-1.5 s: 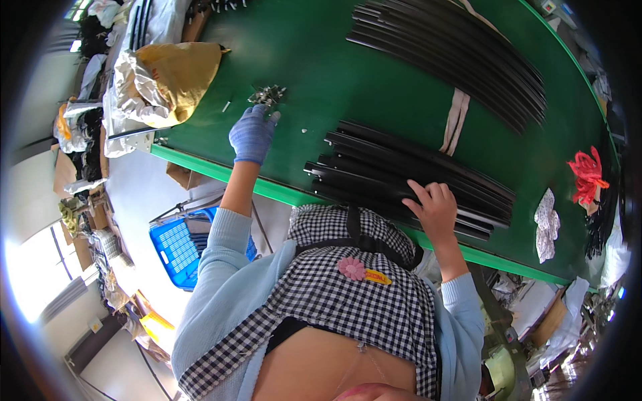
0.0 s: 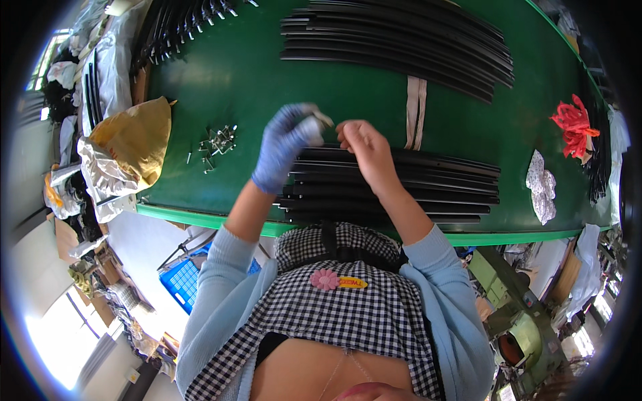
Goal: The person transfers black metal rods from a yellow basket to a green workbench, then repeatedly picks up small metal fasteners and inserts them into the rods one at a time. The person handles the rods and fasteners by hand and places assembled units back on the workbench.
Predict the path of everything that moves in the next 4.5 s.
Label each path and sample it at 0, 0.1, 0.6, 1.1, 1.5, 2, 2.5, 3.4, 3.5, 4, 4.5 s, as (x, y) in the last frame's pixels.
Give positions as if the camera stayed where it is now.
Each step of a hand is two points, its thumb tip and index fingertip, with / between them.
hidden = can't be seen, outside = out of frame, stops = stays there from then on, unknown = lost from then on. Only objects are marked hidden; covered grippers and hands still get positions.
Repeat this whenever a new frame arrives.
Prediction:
black metal rod: hidden hidden (428, 123) (384, 164) (362, 206) (367, 231) (363, 241) (355, 246) (357, 248) (367, 213) (368, 205)
small metal fastener: (323, 118) (297, 79) (330, 153) (227, 130) (247, 168) hidden hidden (308, 231) (301, 230) hidden hidden
left hand: (311, 118)/(311, 107) (290, 75)/(290, 76) (308, 143)/(316, 139) (198, 146)/(221, 118) (225, 186)/(235, 153) (260, 213)/(319, 205) (282, 224)/(326, 215) (295, 255)/(278, 233) (291, 261)/(277, 240) (239, 198)/(245, 195) (214, 172)/(207, 169)
right hand: (347, 124)/(339, 127) (378, 104)/(372, 100) (482, 106)/(467, 95) (436, 201)/(430, 210) (426, 228)/(420, 233) (424, 242)/(421, 248) (414, 247)/(411, 254) (409, 243)/(407, 266) (406, 242)/(406, 265) (397, 234)/(400, 212) (376, 219)/(371, 210)

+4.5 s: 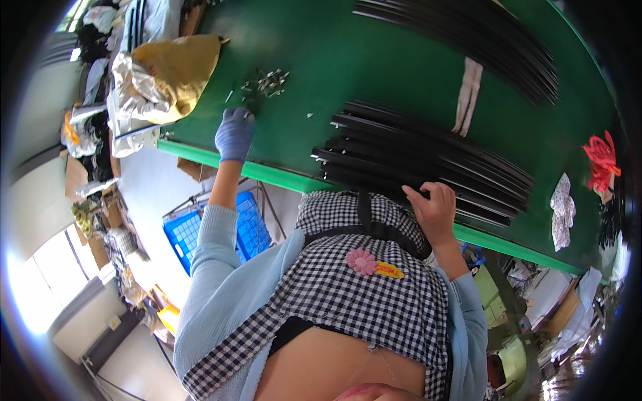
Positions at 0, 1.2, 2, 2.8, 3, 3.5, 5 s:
black metal rod: hidden hidden (571, 137) (426, 186) (424, 191) (420, 193) hidden
small metal fastener: hidden (402, 50) (370, 73) (350, 133) hidden hidden hidden
left hand: (253, 116)/(246, 112) (393, 44)/(390, 39) (346, 61)/(360, 61) (327, 119)/(400, 137) (358, 117)/(400, 139) (354, 124)/(390, 132) (392, 197)/(398, 194)
right hand: (411, 198)/(409, 187) (443, 84)/(422, 96) (585, 131)/(566, 115) (467, 236)/(454, 225) (462, 232)/(449, 227) (452, 226)/(434, 225) (455, 132)/(453, 119)

